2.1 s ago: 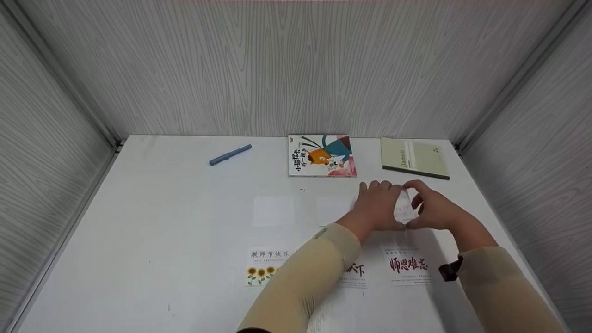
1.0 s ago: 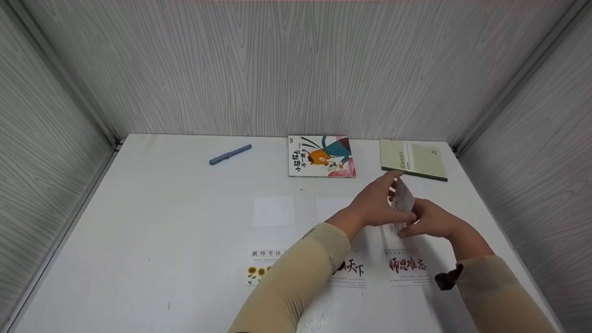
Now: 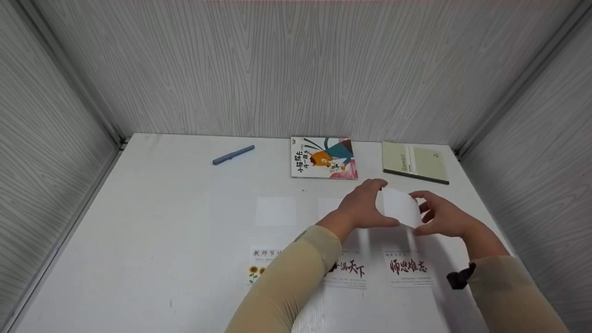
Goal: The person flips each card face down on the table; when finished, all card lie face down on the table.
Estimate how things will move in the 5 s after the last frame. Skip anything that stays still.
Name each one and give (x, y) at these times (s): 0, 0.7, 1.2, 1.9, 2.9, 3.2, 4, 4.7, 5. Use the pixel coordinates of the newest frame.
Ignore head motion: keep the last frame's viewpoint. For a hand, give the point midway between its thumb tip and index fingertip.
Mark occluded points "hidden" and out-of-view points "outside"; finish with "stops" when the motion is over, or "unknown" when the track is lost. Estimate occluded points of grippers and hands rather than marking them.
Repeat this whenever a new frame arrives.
left hand: (389, 197) (384, 199) (379, 205) (380, 220) (382, 225) (381, 216) (294, 203) (254, 242) (250, 257)
right hand: (406, 210) (407, 202) (406, 204) (408, 210) (403, 217) (404, 212) (375, 199) (329, 225) (305, 246)

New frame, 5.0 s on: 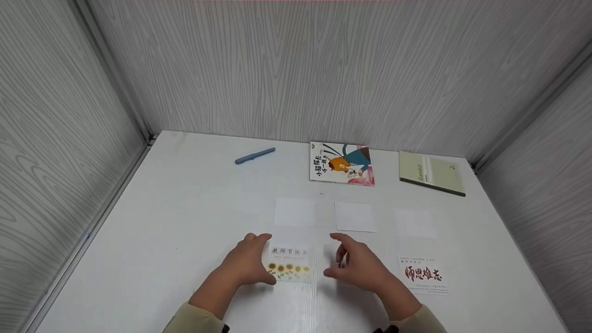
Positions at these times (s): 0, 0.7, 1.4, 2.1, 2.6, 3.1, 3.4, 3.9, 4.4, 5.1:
sunflower greeting card: (289, 263) (289, 263) (289, 264) (290, 264) (289, 266) (288, 266) (291, 262) (297, 258) (298, 259) (305, 260)
left hand: (270, 254) (269, 257) (269, 258) (268, 257) (268, 258) (268, 259) (269, 256) (278, 255) (299, 255) (313, 254)
right hand: (323, 247) (305, 260) (305, 260) (304, 261) (306, 263) (306, 263) (309, 260) (314, 255) (314, 254) (308, 254)

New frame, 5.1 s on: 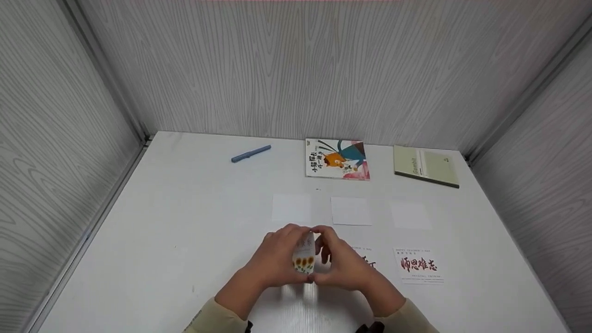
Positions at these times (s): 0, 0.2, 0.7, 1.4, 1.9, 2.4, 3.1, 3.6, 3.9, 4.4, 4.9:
sunflower greeting card: (302, 253) (299, 250) (304, 251) (298, 247) (289, 255) stops
left hand: (310, 248) (308, 239) (306, 235) (288, 233) (271, 248) (271, 252) (274, 262) (275, 256) (287, 244) (319, 250) (330, 262)
right hand: (305, 248) (304, 247) (301, 255) (308, 253) (304, 251) (302, 253) (301, 256) (303, 257) (330, 247) (363, 252) (368, 259)

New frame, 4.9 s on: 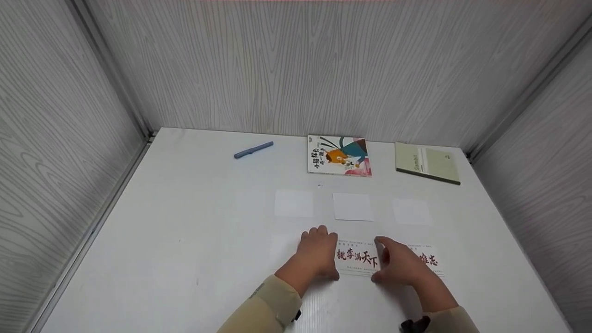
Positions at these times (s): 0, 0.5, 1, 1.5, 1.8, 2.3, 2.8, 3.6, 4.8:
left hand: (332, 256) (332, 254) (332, 253) (332, 252) (331, 253) (333, 255) (356, 252) (363, 238) (350, 234)

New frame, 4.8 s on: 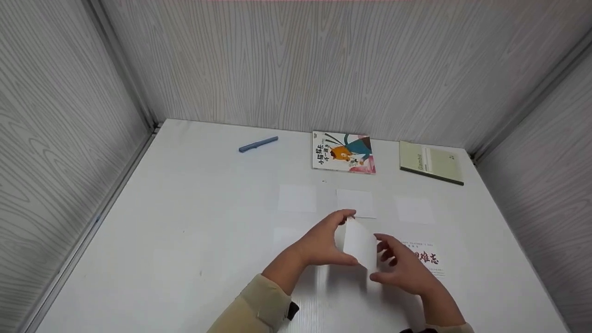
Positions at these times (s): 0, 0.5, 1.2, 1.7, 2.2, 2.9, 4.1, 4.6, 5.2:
card with red calligraphy 桃李满天下: (360, 243) (364, 249) (370, 250) (372, 251) (372, 252) (373, 256) (376, 245) stops
left hand: (354, 230) (346, 238) (350, 244) (351, 244) (350, 246) (352, 254) (374, 251) (395, 252) (401, 253)
right hand: (366, 250) (377, 247) (383, 246) (380, 246) (374, 248) (372, 254) (411, 245) (429, 252) (429, 253)

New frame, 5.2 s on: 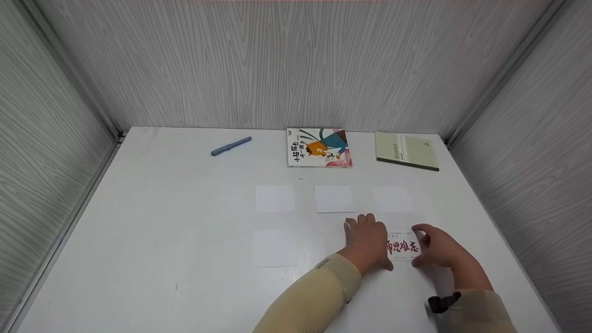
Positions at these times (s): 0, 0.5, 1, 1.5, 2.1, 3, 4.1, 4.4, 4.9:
card with red calligraphy 师恩难忘: (401, 248) (400, 249) (399, 248) (397, 248) (401, 249) (408, 242) (409, 230) (410, 230) (415, 234)
left hand: (381, 245) (381, 246) (380, 245) (381, 244) (380, 245) (401, 235) (413, 220) (419, 217) (421, 221)
right hand: (409, 242) (408, 242) (410, 242) (414, 241) (413, 240) (422, 229) (416, 227) (408, 232) (405, 241)

